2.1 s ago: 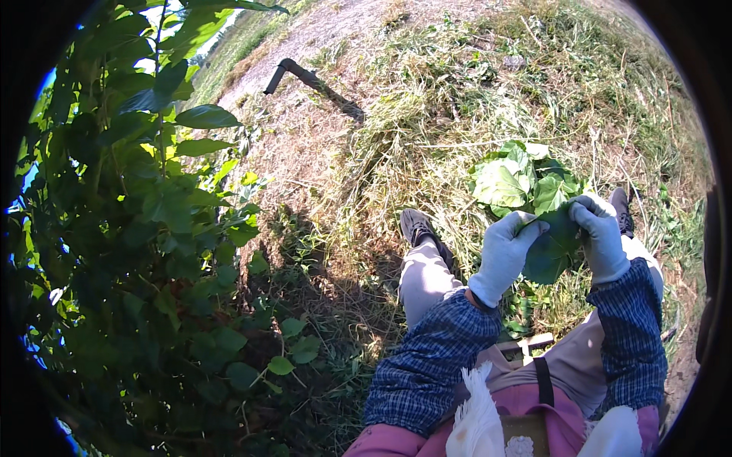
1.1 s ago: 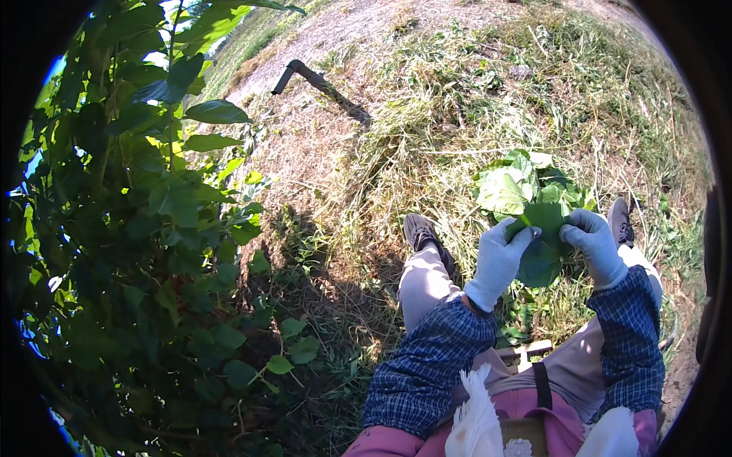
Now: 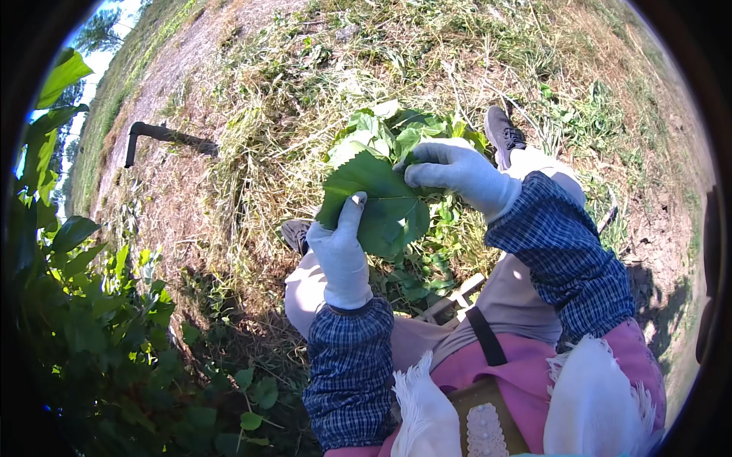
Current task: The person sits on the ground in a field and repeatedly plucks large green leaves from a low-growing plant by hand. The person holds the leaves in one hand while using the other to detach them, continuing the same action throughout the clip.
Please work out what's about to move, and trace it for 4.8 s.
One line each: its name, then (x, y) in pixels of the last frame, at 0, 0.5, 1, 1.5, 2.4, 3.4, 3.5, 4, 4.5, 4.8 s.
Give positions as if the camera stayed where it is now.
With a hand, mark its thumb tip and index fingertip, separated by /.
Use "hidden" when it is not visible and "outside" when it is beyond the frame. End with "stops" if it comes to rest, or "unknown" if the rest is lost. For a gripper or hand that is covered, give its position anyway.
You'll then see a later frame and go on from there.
large green leaf: (379, 205) (387, 199) (391, 206) (411, 219) (404, 216) (407, 217) (413, 220) (399, 217) (404, 215) (389, 214)
bunch of torn leaf pieces: hidden hidden (423, 158) (419, 160) (411, 164) (408, 164) (412, 165) (427, 166) stops
left hand: (358, 196)/(360, 187) (361, 193)/(363, 183) (372, 199)/(375, 189) (396, 202)/(399, 197) (370, 195)/(377, 194) (371, 196)/(377, 193) (380, 196)/(386, 195) (357, 194)/(366, 192) (365, 195)/(372, 192) (344, 193)/(353, 193)
right hand: (406, 172)/(403, 175) (413, 165)/(410, 165) (422, 150)/(412, 153) (412, 177)/(407, 173) (413, 168)/(405, 165) (406, 176)/(403, 172) (405, 188)/(404, 182) (419, 154)/(415, 156) (407, 182)/(407, 179) (421, 149)/(423, 151)

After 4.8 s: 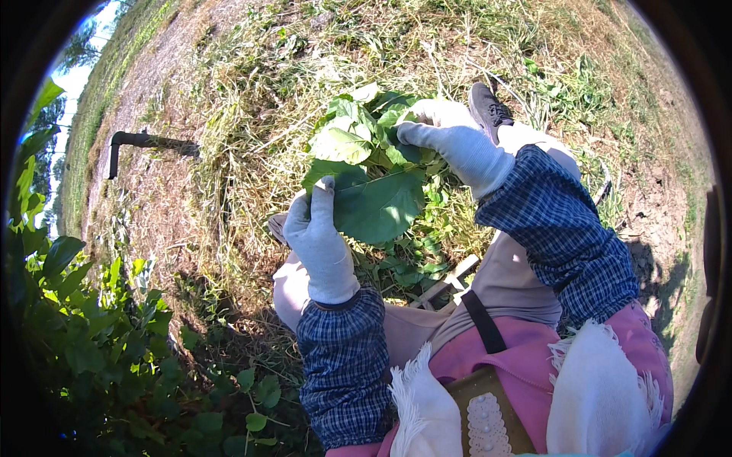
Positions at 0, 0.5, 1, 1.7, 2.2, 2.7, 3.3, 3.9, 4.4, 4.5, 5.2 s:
large green leaf: (368, 202) (391, 209) (401, 213) (402, 215) (403, 211) (404, 216) (405, 217) (404, 215) (399, 216) (401, 216) (395, 217)
bunch of torn leaf pieces: (407, 143) (386, 151) hidden hidden hidden hidden hidden hidden hidden hidden hidden
left hand: (319, 184)/(329, 183) (356, 185)/(363, 185) (366, 186)/(376, 181) (367, 184)/(378, 185) (375, 183)/(385, 183) (378, 190)/(383, 189) (376, 187)/(384, 179) (364, 187)/(371, 180) (365, 186)/(376, 182) (368, 186)/(378, 183) (359, 187)/(368, 179)
right hand: (398, 130)/(401, 132) (384, 161)/(378, 153) (380, 177)/(379, 171) (383, 173)/(376, 163) (384, 169)/(383, 163) (383, 175)/(379, 171) (386, 168)/(381, 165) (388, 156)/(382, 154) (382, 183)/(379, 173) (381, 185)/(379, 178) (382, 193)/(380, 184)

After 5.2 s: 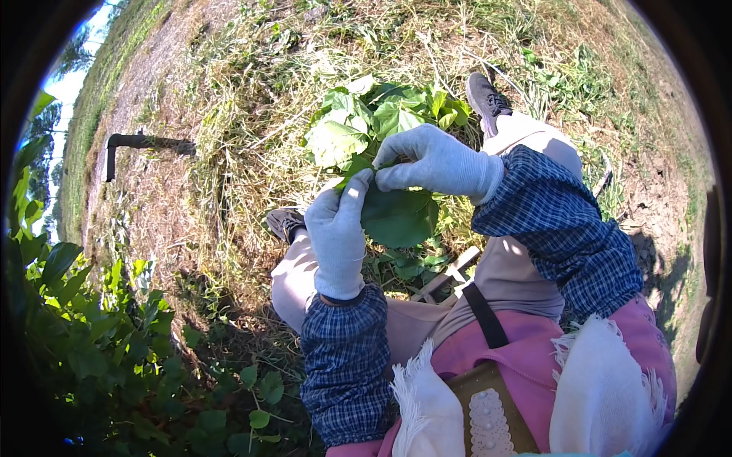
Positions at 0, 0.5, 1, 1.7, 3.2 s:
large green leaf: (395, 210) (373, 201) (389, 205) stops
bunch of torn leaf pieces: hidden (401, 136) (395, 148) (387, 166) (387, 166)
left hand: (357, 180)/(366, 172) (331, 177)/(346, 174) (352, 179)/(359, 171) (339, 178)/(349, 174) (342, 179)/(349, 167)
right hand: (381, 185)/(378, 176) (392, 130)/(389, 132) (386, 188)/(383, 180) (381, 188)/(376, 176) (380, 189)/(377, 178)

